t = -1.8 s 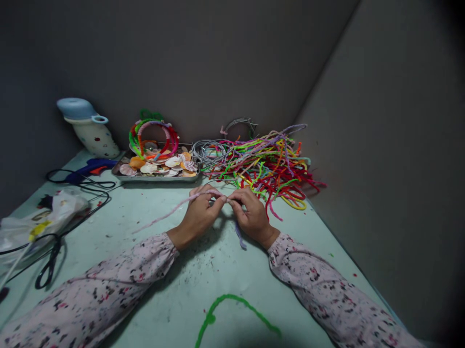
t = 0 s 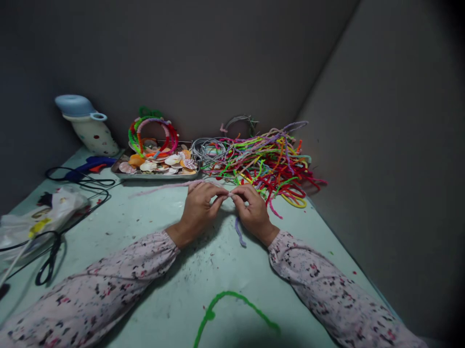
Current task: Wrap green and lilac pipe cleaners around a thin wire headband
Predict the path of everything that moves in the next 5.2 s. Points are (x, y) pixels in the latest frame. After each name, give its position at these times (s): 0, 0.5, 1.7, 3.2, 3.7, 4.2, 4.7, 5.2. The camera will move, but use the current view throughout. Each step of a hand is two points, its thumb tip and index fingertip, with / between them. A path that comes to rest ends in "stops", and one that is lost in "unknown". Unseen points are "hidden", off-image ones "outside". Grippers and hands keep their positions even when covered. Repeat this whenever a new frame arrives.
pale lilac pipe cleaner: (190, 184) (194, 181) (198, 183) (200, 182) (202, 178) (213, 175) (219, 177) (245, 192)
thin wire headband: (229, 194) (228, 195) (226, 196) (228, 195) (227, 191) (231, 188) (234, 187) (236, 184)
left hand: (226, 196)/(228, 195) (226, 197)/(226, 196) (224, 197)/(225, 201) (225, 196)/(225, 203) (223, 195)/(223, 192) (227, 205)/(228, 194) (229, 205)/(228, 198) (227, 207)/(232, 206)
right hand: (234, 196)/(230, 195) (234, 196)/(230, 196) (233, 197)/(229, 197) (233, 197)/(228, 194) (234, 194)/(231, 193) (241, 188)/(237, 188) (245, 186)/(243, 185) (253, 183)/(249, 183)

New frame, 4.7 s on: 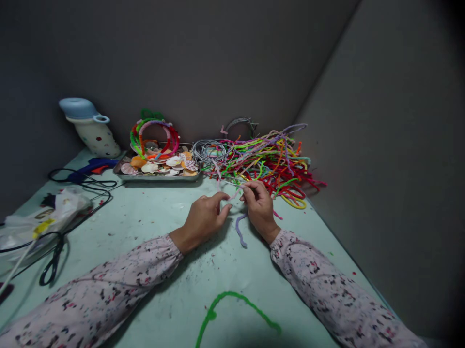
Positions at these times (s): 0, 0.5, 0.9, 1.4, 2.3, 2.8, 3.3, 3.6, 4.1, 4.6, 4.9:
pale lilac pipe cleaner: (219, 179) (245, 194) (228, 201) (203, 226) (199, 213) (203, 191) (202, 191) (200, 188) stops
thin wire headband: (235, 189) (236, 185) (236, 188) (232, 194) (229, 197) stops
left hand: (229, 206)/(229, 199) (227, 209)/(233, 208) (237, 230)/(242, 230) (227, 201)/(229, 192) (230, 201)/(227, 201) (230, 201)/(227, 203) (229, 200)/(227, 201) (227, 199)/(226, 202) stops
right hand: (245, 187)/(243, 186) (253, 184)/(250, 185) (253, 185)/(249, 185) (238, 194)/(234, 195) (235, 199)/(231, 199) stops

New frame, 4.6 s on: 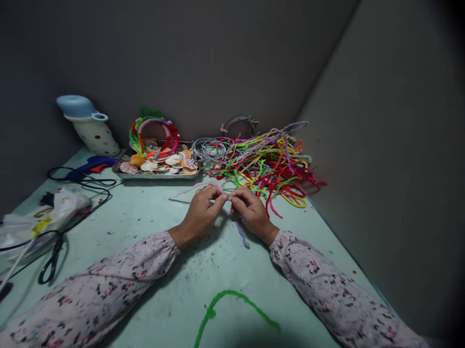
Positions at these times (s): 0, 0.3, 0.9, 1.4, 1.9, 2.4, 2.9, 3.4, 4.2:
left hand: (226, 195)/(224, 202) (226, 196)/(224, 203) (225, 196)/(223, 204) (226, 197)/(225, 192) (228, 197)/(230, 194) (228, 197)/(229, 196) (229, 197)/(227, 196) (228, 197)/(228, 199) (226, 197)/(225, 205)

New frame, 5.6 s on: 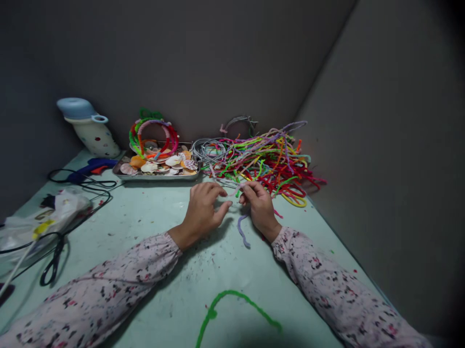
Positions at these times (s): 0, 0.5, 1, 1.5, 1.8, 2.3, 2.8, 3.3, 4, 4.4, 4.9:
pale lilac pipe cleaner: (224, 184) (227, 195) (225, 208) (226, 209) (224, 210) (224, 210) (223, 212) (220, 212) (215, 213) (194, 194) (190, 198)
thin wire headband: (230, 187) (233, 188) (230, 194) stops
right hand: (244, 186)/(241, 187) (248, 185)/(244, 186) (234, 196)/(232, 197) (234, 197)/(231, 198) stops

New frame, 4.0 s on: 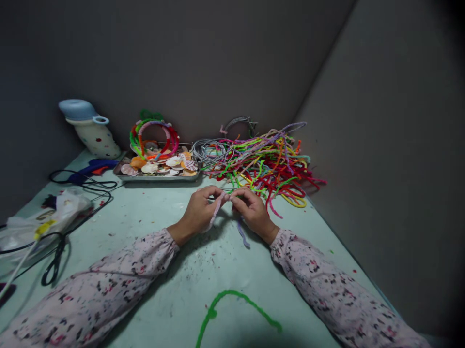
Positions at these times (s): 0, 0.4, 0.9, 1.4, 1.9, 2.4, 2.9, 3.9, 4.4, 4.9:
pale lilac pipe cleaner: (215, 213) (194, 193) (190, 198) (189, 193) (196, 191) (196, 182) (199, 182) stops
left hand: (227, 196)/(225, 201) (228, 195)/(227, 201) (226, 195)/(228, 201) (226, 194)/(225, 203) (226, 195)/(227, 191) (229, 197)/(232, 193) (227, 196)/(230, 195) (227, 196)/(228, 199) (226, 197)/(227, 202) (227, 197)/(227, 204)

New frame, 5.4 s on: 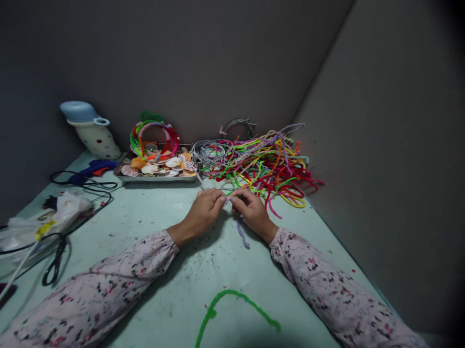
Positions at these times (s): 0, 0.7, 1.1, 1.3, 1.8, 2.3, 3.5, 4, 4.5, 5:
pale lilac pipe cleaner: (203, 185) (204, 185) (224, 201) (225, 202) (227, 202) (227, 201) (233, 196) (230, 203) (224, 204) (220, 200)
left hand: (225, 197)/(224, 207) (224, 198)/(224, 207) (222, 200)/(228, 200) (224, 200)/(227, 197) (227, 200)/(226, 196) (228, 199)/(227, 197) (230, 203)/(231, 203) (222, 197)/(223, 192) (229, 200)/(227, 196) (227, 197)/(226, 197)
right hand: (231, 198)/(229, 199) (231, 199)/(229, 199) (232, 197)/(231, 197) (232, 197)/(231, 198) (233, 196)/(231, 197) (233, 196)/(231, 197) (240, 189)/(238, 189) (240, 190)/(238, 191) (233, 194)/(229, 196) (235, 195)/(230, 193)

